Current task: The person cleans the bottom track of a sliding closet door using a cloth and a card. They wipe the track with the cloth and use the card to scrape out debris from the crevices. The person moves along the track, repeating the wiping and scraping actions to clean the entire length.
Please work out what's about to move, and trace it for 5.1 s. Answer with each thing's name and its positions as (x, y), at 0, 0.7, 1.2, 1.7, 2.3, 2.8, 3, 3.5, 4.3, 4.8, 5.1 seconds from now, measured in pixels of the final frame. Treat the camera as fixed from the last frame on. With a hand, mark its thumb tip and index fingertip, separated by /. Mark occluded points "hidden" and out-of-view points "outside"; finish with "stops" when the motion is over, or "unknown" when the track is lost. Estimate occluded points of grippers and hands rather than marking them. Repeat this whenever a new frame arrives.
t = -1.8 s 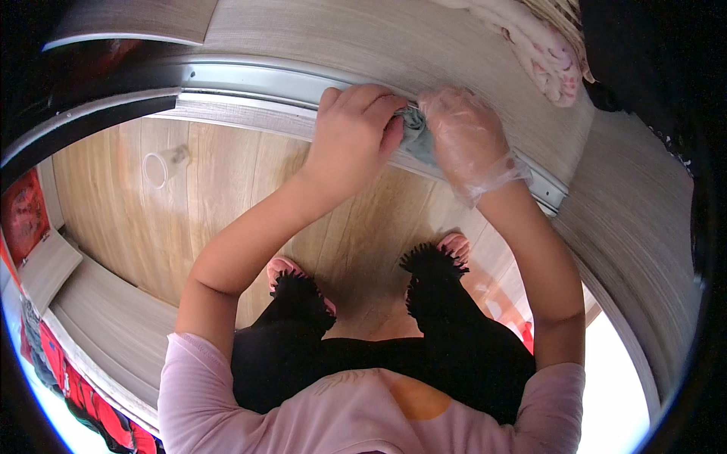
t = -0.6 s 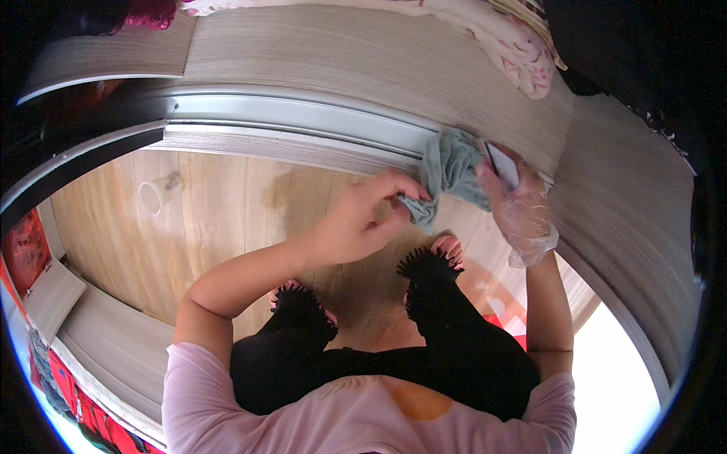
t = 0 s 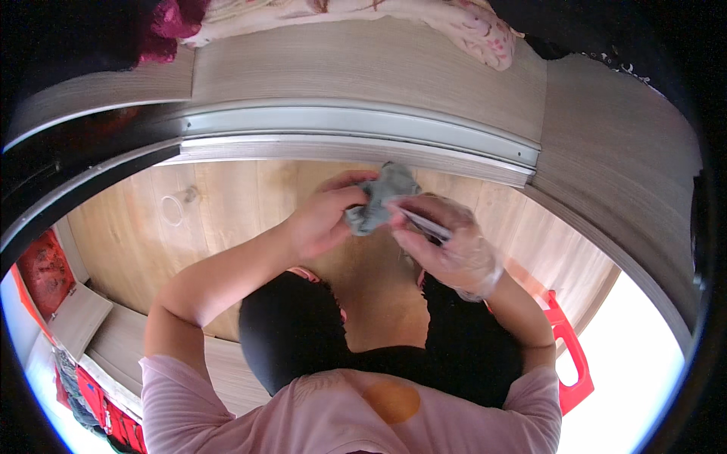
grey-green cloth: (384, 195) (443, 118) (346, 104) (411, 106) (311, 107) (204, 134) hidden hidden hidden (513, 140) (461, 142)
plastic card with black stripe: (425, 224) (518, 265) (519, 268) (514, 272) (509, 275) (504, 277) (506, 279) (505, 283) (503, 276) (511, 276) (517, 267)
left hand: (366, 194)/(380, 175) (424, 136)/(446, 124) (331, 120)/(348, 112) (399, 118)/(416, 108) (298, 121)/(314, 110) (202, 138)/(200, 137) (278, 128)/(279, 122) (341, 113)/(344, 105) (449, 146)/(448, 139) (510, 140)/(510, 137) (479, 121)/(477, 116)
right hand: (405, 228)/(401, 204) (500, 265)/(494, 249) (503, 272)/(497, 256) (501, 277)/(495, 261) (494, 279)/(488, 265) (488, 282)/(485, 266) (489, 282)/(484, 268) (487, 284)/(481, 271) (491, 281)/(486, 266) (502, 281)/(495, 264) (508, 273)/(504, 258)

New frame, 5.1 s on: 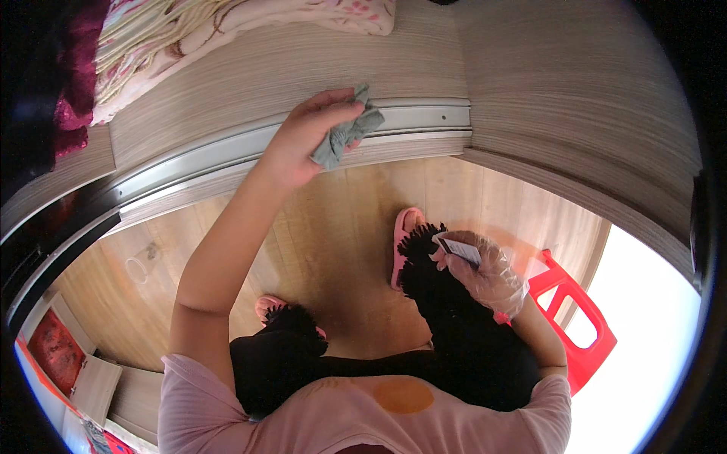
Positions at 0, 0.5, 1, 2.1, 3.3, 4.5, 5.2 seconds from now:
grey-green cloth: (348, 132) (469, 100) (474, 103) (340, 129) (228, 228) (256, 244) (265, 236)
plastic card with black stripe: (460, 250) (449, 258) (446, 259) (443, 259) (426, 235) (394, 175) (443, 189)
left hand: (359, 101)/(362, 95) (454, 119)/(461, 110) (458, 116)/(466, 106) (322, 130)/(339, 122) (214, 200)/(237, 188) (212, 275)/(209, 251) (190, 255)/(186, 251)
right hand: (449, 259)/(441, 242) (443, 265)/(433, 251) (437, 265)/(430, 255) (434, 261)/(429, 253) (412, 247)/(402, 232) (355, 201)/(352, 159) (414, 205)/(417, 175)

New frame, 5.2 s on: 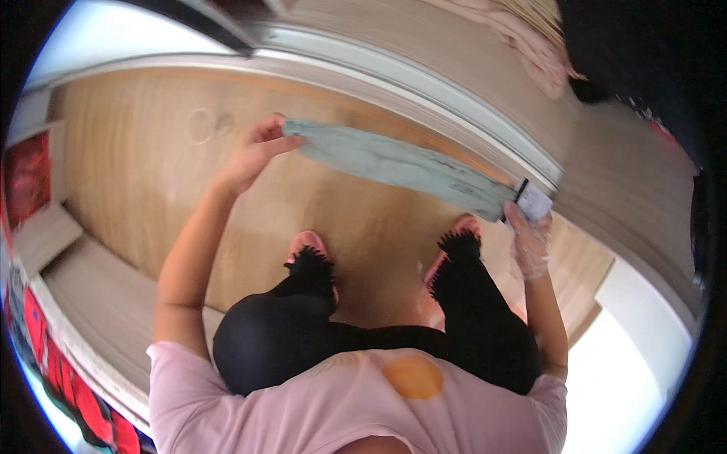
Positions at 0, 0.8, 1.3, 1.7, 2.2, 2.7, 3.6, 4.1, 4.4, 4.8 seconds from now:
grey-green cloth: (395, 163) (480, 168) (528, 195) (554, 255) (547, 264) (464, 193) (447, 171) (389, 143) (338, 139) (373, 127)
plastic card with black stripe: (532, 202) (522, 193) (587, 194) (627, 276) (614, 307) (532, 238) (441, 219) (362, 202) (317, 214) (421, 162)
left hand: (297, 139)/(295, 134) (478, 145)/(467, 151) (484, 202)/(498, 173) (469, 215)/(478, 199) (451, 217)/(454, 212) (425, 149)/(429, 135) (494, 142)/(490, 133) (441, 119)/(444, 118) (377, 98)/(387, 98) (386, 120)/(394, 123)
right hand: (509, 204)/(516, 186) (500, 198)/(507, 180) (548, 203)/(554, 174) (588, 297)/(614, 252) (587, 303)/(603, 282) (511, 243)/(516, 225) (434, 226)/(427, 212) (367, 208)/(354, 201) (330, 220)/(322, 216) (411, 162)/(424, 139)

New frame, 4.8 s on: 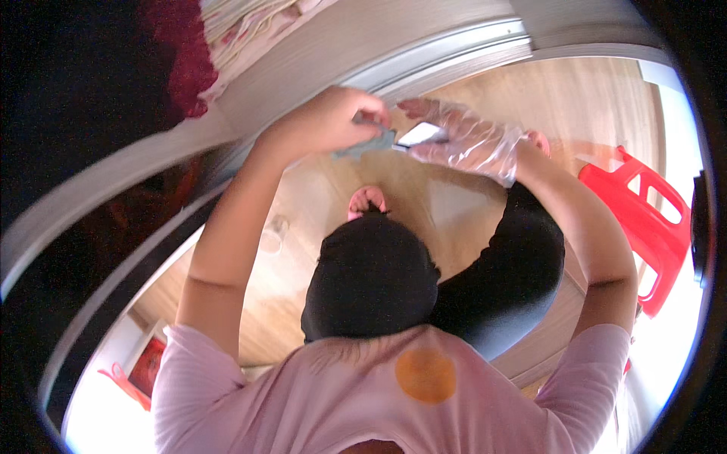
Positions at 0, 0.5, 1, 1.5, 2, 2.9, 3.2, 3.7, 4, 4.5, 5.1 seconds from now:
grey-green cloth: (368, 144) (366, 164) (293, 192) (269, 193) (262, 192) (251, 205) (260, 197) (265, 201) (259, 202) (252, 204) (287, 203)
plastic card with black stripe: (418, 136) (418, 165) (314, 155) (279, 151) (276, 176) (254, 186) (255, 183) (257, 180) (253, 180) (251, 176) (258, 177)
left hand: (371, 132)/(377, 127) (377, 172)/(386, 152) (288, 183)/(292, 174) (259, 184)/(264, 182) (260, 178)/(265, 180) (258, 188)/(254, 190) (259, 179)/(258, 190) (258, 179)/(258, 187) (250, 183)/(250, 190) (243, 185)/(245, 194) (260, 223)/(259, 203)
right hand: (411, 147)/(405, 117) (422, 168)/(400, 159) (314, 162)/(310, 155) (285, 156)/(282, 147) (297, 175)/(276, 172) (273, 181)/(265, 176) (288, 170)/(278, 166) (278, 166)/(260, 166) (275, 170)/(260, 168) (275, 169)/(258, 166) (283, 171)/(277, 165)

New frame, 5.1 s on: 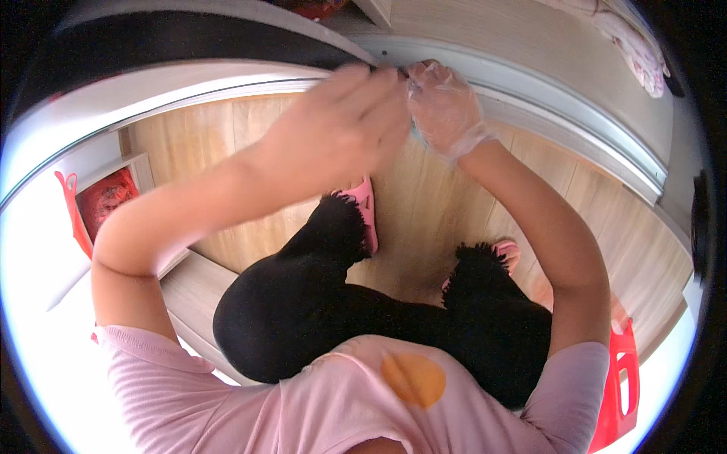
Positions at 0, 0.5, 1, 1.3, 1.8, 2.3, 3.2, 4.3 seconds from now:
grey-green cloth: (417, 134) (390, 97) (436, 134) stops
plastic card with black stripe: (380, 80) (384, 86) (367, 84) (360, 85) (336, 75) (329, 62) (369, 80) (359, 73)
left hand: (364, 128)/(385, 105) (329, 54)/(333, 47) (281, 61)/(300, 46) (284, 61)/(306, 45) (288, 55)/(319, 33) (289, 59)/(321, 44) (302, 70)/(309, 59) (302, 77)/(307, 65)
right hand: (412, 97)/(409, 86) (408, 97)/(403, 87) (365, 90)/(373, 93) (358, 83)/(362, 92) (336, 70)/(333, 73) (309, 96)/(318, 76) (399, 102)/(390, 80) (376, 96)/(374, 86)

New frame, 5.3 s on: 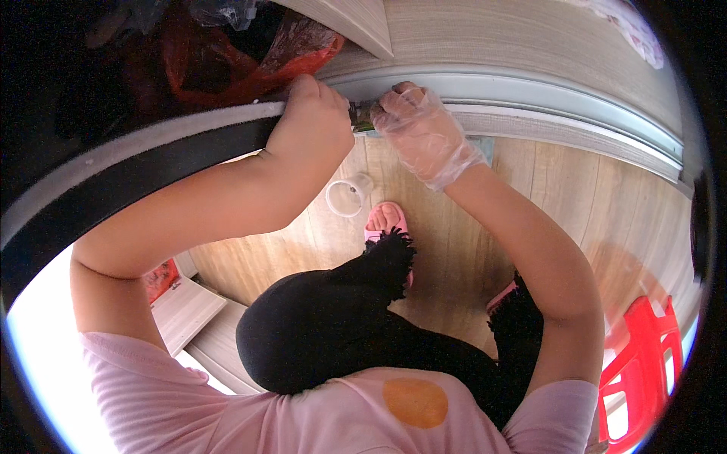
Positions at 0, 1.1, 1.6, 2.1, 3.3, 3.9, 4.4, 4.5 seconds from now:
grey-green cloth: (484, 150) (484, 150) (365, 128) (368, 129) (367, 127) (457, 144) (468, 136) (468, 136)
plastic card with black stripe: (363, 117) (365, 115) (357, 112) (360, 110) hidden (467, 118) (512, 131) (504, 157)
left hand: (317, 125)/(318, 110) (314, 128)/(316, 114) (312, 127)/(316, 110) (313, 129)/(313, 115) (319, 123)/(322, 108) (314, 130)/(320, 112) (379, 149)/(385, 132) (422, 168)/(421, 156)
right hand: (386, 130)/(379, 117) (394, 131)/(382, 114) (385, 124)/(379, 113) (387, 122)/(384, 111) (387, 125)/(392, 125) (488, 120)/(486, 115) (511, 145)/(511, 134) (497, 152)/(495, 148)

